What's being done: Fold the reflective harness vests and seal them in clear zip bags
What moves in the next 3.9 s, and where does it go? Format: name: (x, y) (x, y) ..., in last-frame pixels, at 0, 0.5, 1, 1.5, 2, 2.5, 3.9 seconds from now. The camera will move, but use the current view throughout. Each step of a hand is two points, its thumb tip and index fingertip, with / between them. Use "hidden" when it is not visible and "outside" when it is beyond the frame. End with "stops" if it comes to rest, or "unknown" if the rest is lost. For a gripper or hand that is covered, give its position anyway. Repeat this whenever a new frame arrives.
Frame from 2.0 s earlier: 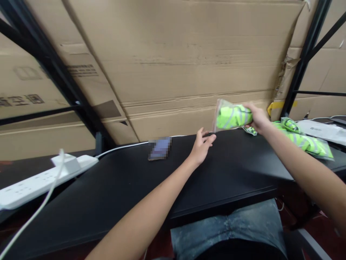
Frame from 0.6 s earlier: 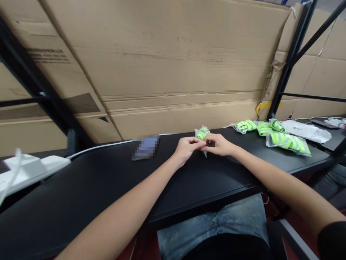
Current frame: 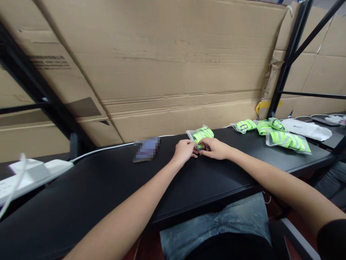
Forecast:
neon green reflective harness vest: (202, 136) (201, 136) (203, 135) (204, 141) stops
clear plastic zip bag: (200, 136) (201, 137) (202, 135) (204, 141) (203, 141) (206, 143) (203, 142)
left hand: (197, 143)/(197, 146) (205, 143)/(202, 149) (205, 143)/(202, 150) (200, 148)/(199, 135) (204, 152)/(196, 140) (204, 153)/(201, 141) (201, 152)/(198, 134)
right hand: (200, 152)/(199, 149) (201, 148)/(205, 147) (213, 131)/(217, 133) (217, 135)/(212, 138) (214, 136)/(214, 139) (211, 132)/(215, 140) (208, 142)/(214, 143)

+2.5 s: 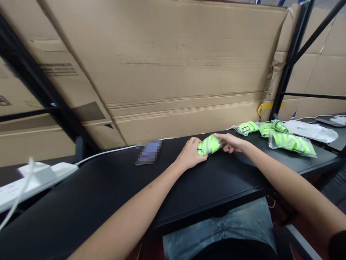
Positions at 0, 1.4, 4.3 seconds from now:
clear plastic zip bag: (209, 145) (204, 145) (183, 141)
left hand: (207, 155)/(203, 144) (204, 155)/(201, 137) unknown
right hand: (213, 135)/(217, 143) (211, 144)/(216, 146) (219, 131)/(214, 138)

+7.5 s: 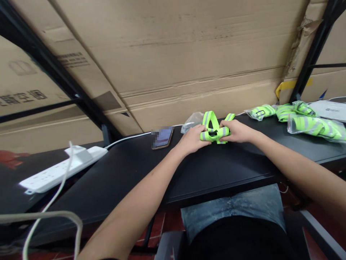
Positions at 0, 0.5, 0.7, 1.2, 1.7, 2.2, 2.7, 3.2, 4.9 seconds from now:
neon green reflective harness vest: (215, 131) (216, 133) (216, 134) (215, 132) (217, 144) (218, 144) (214, 148) (217, 147) (219, 148)
left hand: (211, 142)/(207, 136) (211, 145)/(208, 144) (211, 150)/(208, 138) (208, 150)/(206, 144) (213, 169)/(215, 156) (216, 162)/(212, 154) (184, 155)/(175, 144) (186, 156)/(183, 153) (216, 133)/(209, 127)
right hand: (221, 140)/(220, 132) (220, 142)/(222, 139) (223, 148)/(224, 138) (222, 149)/(223, 141) (233, 163)/(230, 152) (234, 161)/(231, 149) (240, 155)/(235, 135) (253, 134)/(258, 120) unknown

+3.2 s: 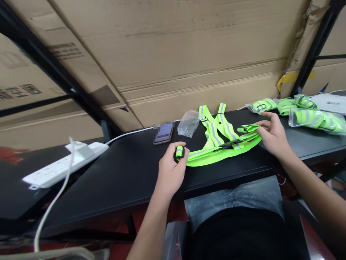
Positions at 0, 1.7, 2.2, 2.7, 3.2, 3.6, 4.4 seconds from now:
neon green reflective harness vest: (219, 141) (220, 142) (220, 142) (220, 145) (219, 146) (218, 144) (226, 137)
left hand: (189, 150)/(186, 146) (217, 128)/(210, 122) (215, 126)/(213, 120) (209, 115)/(207, 113) (215, 117)/(213, 114) (217, 114)/(212, 111) (244, 162)/(239, 153)

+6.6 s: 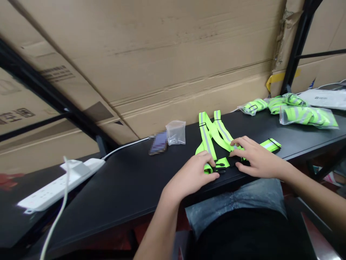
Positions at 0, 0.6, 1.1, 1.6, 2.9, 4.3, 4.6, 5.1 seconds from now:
left hand: (220, 173)/(216, 170) (218, 169)/(219, 159) (215, 167)/(216, 163) (213, 164)/(213, 164) (222, 173)/(222, 169) (205, 135)/(198, 127) (191, 133)/(189, 130) (218, 152)/(215, 142)
right hand: (237, 163)/(232, 159) (239, 163)/(234, 155) (240, 164)/(231, 158) (240, 161)/(234, 155) (239, 168)/(230, 163) (249, 130)/(251, 118) (224, 160)/(219, 150) (224, 166)/(221, 167)

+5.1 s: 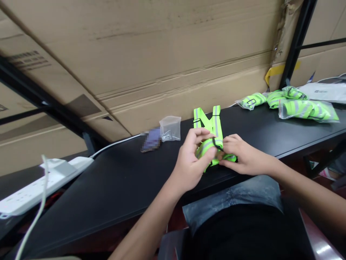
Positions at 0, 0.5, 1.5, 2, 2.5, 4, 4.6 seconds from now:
left hand: (214, 148)/(211, 137) (221, 159)/(227, 151) (218, 173)/(220, 161) (214, 173)/(199, 148) (214, 177)/(209, 156) (207, 147)/(207, 147) (207, 148)/(210, 146)
right hand: (221, 163)/(218, 164) (228, 160)/(225, 158) (231, 171)/(223, 159) (232, 171)/(222, 163) (232, 173)/(221, 159) (209, 141)/(212, 139) (216, 151)/(211, 141)

